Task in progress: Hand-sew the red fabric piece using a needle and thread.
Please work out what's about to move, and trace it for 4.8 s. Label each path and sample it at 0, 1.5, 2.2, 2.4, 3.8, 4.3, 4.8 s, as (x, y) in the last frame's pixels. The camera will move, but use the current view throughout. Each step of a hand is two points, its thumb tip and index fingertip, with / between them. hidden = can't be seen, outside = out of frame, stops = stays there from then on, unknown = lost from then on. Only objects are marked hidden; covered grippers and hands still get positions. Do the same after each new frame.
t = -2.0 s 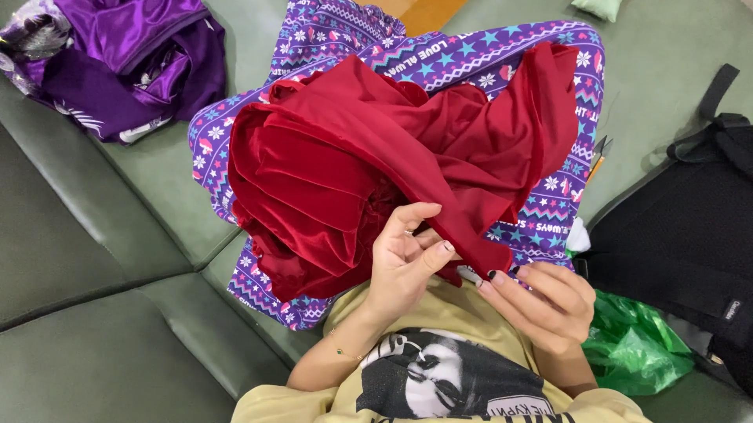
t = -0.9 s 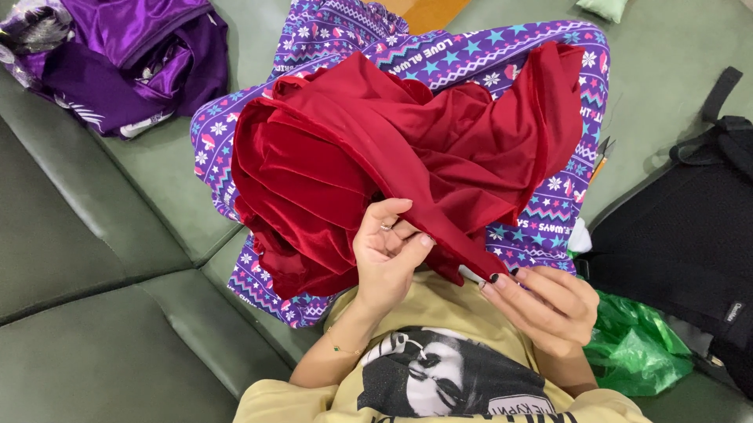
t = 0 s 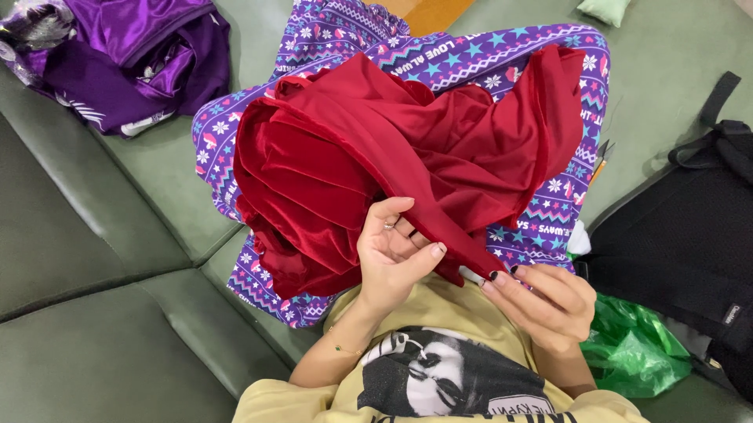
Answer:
red velvet fabric: (398, 172) (383, 181) (403, 204) (360, 200) (328, 253) (270, 173) (307, 146)
left hand: (440, 249)/(411, 209) (364, 254)/(378, 262) (289, 245)/(316, 227) (316, 240)/(335, 232) (128, 220)/(66, 180) unknown
right hand: (495, 276)/(489, 285) (510, 149)/(515, 130) (670, 301)/(664, 297) (430, 297)/(466, 246) (461, 142)/(422, 116) (642, 224)/(610, 199) (525, 223)/(540, 240)

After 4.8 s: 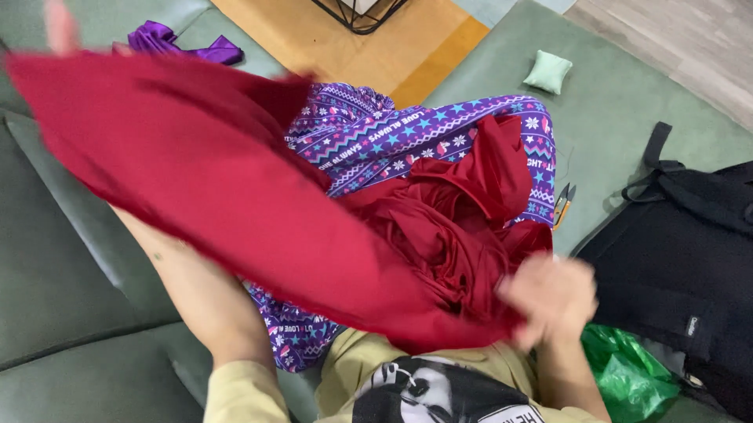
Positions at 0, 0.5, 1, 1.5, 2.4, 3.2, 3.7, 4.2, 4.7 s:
red velvet fabric: (318, 217) (378, 230) stops
sewing needle: hidden hidden (560, 64) (454, 271) hidden (511, 278) (473, 268) (433, 258) (435, 264)
left hand: (138, 102)/(136, 102) (168, 237)/(135, 212) (306, 218)/(308, 209) (457, 281)/(438, 258) (451, 278)/(455, 269) (499, 284)/(504, 268) (467, 267)/(469, 275) (421, 255)/(426, 249) (434, 274)/(426, 262)
right hand: (515, 275)/(531, 291) (553, 72)/(559, 67) (568, 67)/(564, 74) (455, 270)/(461, 268) (628, 260)/(635, 264) (516, 280)/(520, 286) (479, 265)/(478, 270) (504, 333)/(508, 344) (453, 309)/(463, 300)

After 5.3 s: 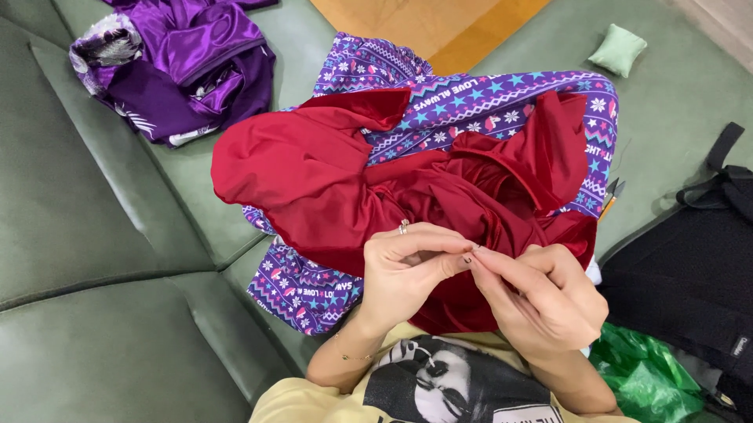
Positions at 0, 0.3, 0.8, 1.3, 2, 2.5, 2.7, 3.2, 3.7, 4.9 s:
left hand: (472, 263)/(468, 246) (474, 262)/(469, 247) (473, 259)/(470, 248) (474, 259)/(470, 253) (473, 258)/(471, 256) (471, 258)/(469, 255) (470, 259)/(469, 257) (470, 263)/(470, 260) (469, 260)/(470, 259) (480, 267)/(478, 258)
right hand: (479, 249)/(486, 247) (473, 251)/(480, 251) (470, 246)/(477, 251) (469, 254)/(478, 258) (468, 256)/(477, 261) (465, 256)/(476, 260) (467, 256)/(476, 261) (469, 259)/(478, 265) (470, 259)/(478, 262) (488, 246)/(481, 244)

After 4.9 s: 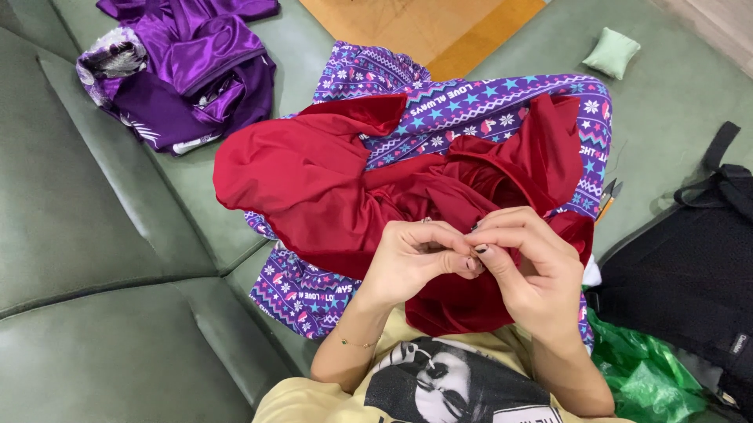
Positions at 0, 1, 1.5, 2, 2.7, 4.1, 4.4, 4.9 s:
thin red thread: hidden hidden hidden hidden hidden (421, 210) (419, 198) (416, 178)
left hand: (473, 263)/(471, 253) (471, 243)/(471, 236) (480, 228)/(487, 208) (493, 234)/(501, 233) (379, 172)/(384, 177) (396, 202)/(398, 206) (400, 206)/(403, 212) (333, 182)/(331, 198)
right hand: (479, 240)/(473, 238) (526, 216)/(517, 220) (517, 210)/(507, 223) (518, 206)/(508, 219) (621, 190)/(616, 196) (417, 199)/(415, 205) (439, 186)/(434, 195) (482, 183)/(478, 189)

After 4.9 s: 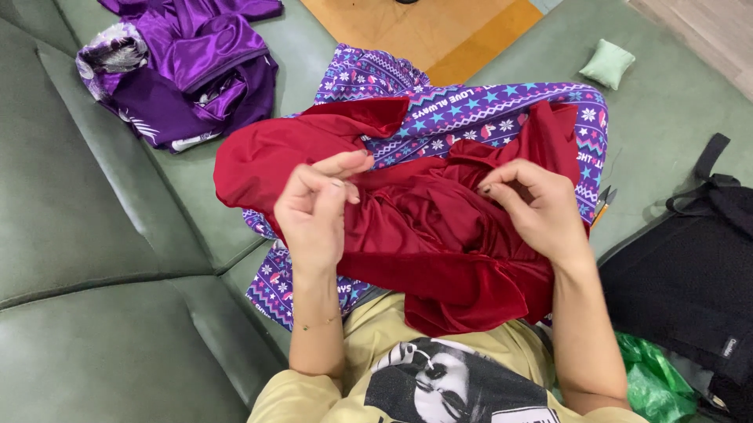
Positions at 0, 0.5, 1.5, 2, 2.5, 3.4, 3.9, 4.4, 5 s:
thin red thread: (424, 176) (413, 180) (395, 187) hidden hidden (357, 178) (371, 176) (396, 176) (425, 175)
left hand: (343, 178)/(340, 193) (315, 156)/(306, 166) (197, 145)/(202, 147) (200, 151)/(205, 156) (181, 161)/(194, 162) (172, 168)/(177, 165) (176, 163)/(183, 157) (193, 145)/(206, 147) (241, 131)/(254, 138)
right hand: (487, 183)/(483, 189) (489, 172)/(480, 169) (586, 226)/(578, 244) (585, 245)/(590, 229) (421, 217)/(417, 203) (530, 167)/(523, 177) (564, 176)/(559, 177) (576, 205)/(576, 208) (587, 201)/(585, 204)

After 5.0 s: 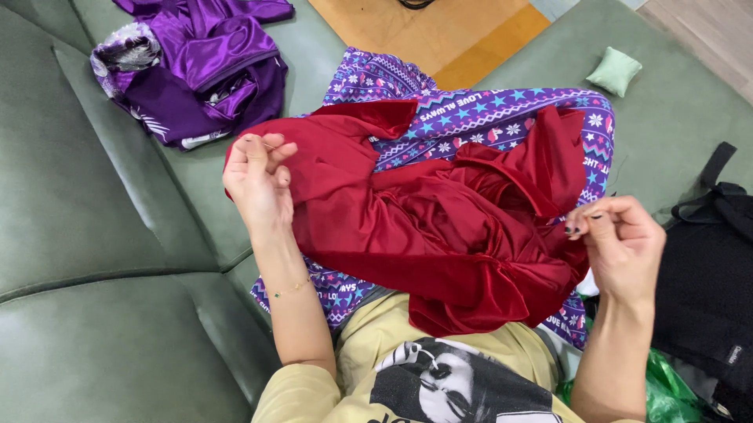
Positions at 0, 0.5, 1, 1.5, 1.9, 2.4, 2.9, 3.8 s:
thin red thread: (429, 182) (610, 221) (606, 218) hidden hidden hidden hidden hidden
left hand: (250, 135)/(262, 141) (271, 128)/(273, 136) (226, 137)/(237, 139) (334, 213)/(329, 207) (147, 146)/(112, 134) (115, 121)/(98, 139) (564, 210)/(580, 170) (562, 221)/(569, 222)
right hand: (590, 212)/(588, 214) (658, 221)/(661, 227) (647, 219)/(647, 225) (383, 259)/(388, 190) (526, 294)/(516, 284) (661, 275)/(653, 283) (586, 211)/(573, 215) (588, 187)/(584, 186)

